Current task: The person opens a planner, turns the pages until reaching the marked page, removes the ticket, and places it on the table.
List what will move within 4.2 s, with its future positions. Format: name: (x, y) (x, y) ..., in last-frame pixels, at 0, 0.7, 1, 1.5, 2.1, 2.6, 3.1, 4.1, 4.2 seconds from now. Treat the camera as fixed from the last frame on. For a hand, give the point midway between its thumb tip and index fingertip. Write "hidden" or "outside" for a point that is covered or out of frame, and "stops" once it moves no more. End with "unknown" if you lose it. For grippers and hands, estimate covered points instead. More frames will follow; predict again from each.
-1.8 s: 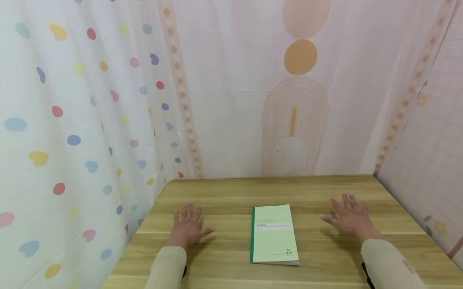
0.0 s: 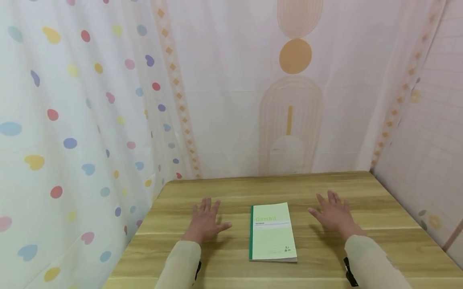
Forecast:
left hand: (214, 211) (232, 215) (240, 221) (243, 229) unknown
right hand: (301, 201) (286, 205) (281, 210) (278, 218) (277, 222) (277, 219) (273, 211) (249, 204) (249, 206)

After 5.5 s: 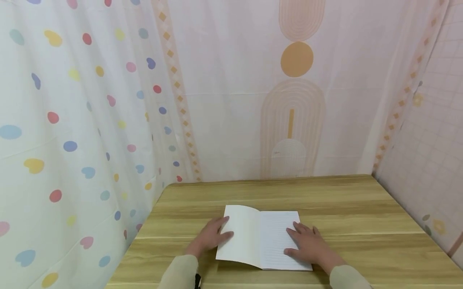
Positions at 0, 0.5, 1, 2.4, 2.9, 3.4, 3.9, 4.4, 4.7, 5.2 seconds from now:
left hand: (220, 223) (220, 238) (220, 239) unknown
right hand: (274, 239) (275, 233) (279, 223) (276, 220) (277, 207) (262, 206) (242, 249) (245, 248) (256, 234) (280, 218)

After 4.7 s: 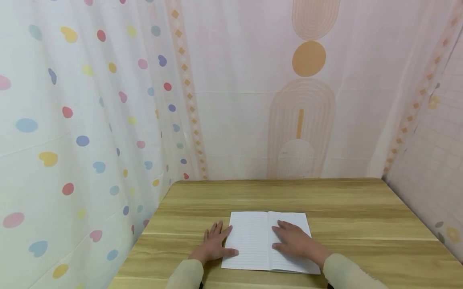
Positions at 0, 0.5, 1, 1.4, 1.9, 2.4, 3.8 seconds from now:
right hand: (263, 234) (287, 219) (288, 220) unknown

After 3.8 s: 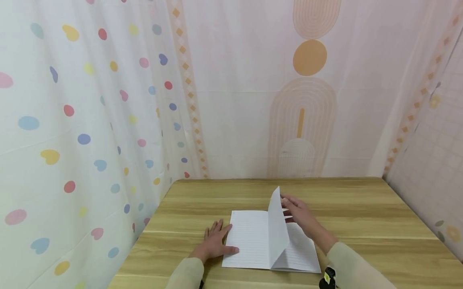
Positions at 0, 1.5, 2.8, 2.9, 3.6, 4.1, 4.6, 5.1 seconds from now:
right hand: (270, 197) (258, 236) (289, 219) (289, 219) (289, 219) (286, 219) (284, 214) (285, 206)

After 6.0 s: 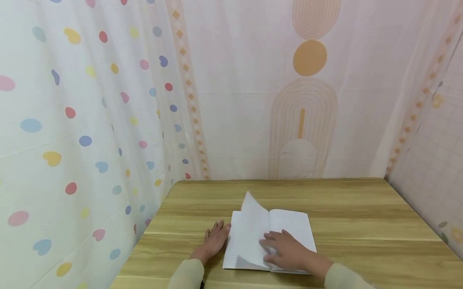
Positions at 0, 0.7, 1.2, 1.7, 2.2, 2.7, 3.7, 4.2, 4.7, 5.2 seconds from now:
left hand: (220, 225) (226, 235) (226, 235) unknown
right hand: (251, 245) (261, 238) (286, 221) unknown

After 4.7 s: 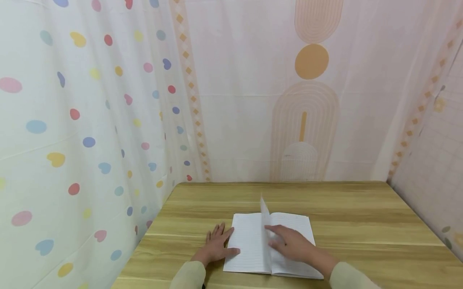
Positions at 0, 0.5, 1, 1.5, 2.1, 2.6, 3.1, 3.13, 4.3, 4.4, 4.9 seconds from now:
right hand: (257, 232) (252, 255) (270, 236) (291, 223) (291, 223) (289, 224) (288, 219) (289, 219) (275, 209) (269, 213) (250, 256)

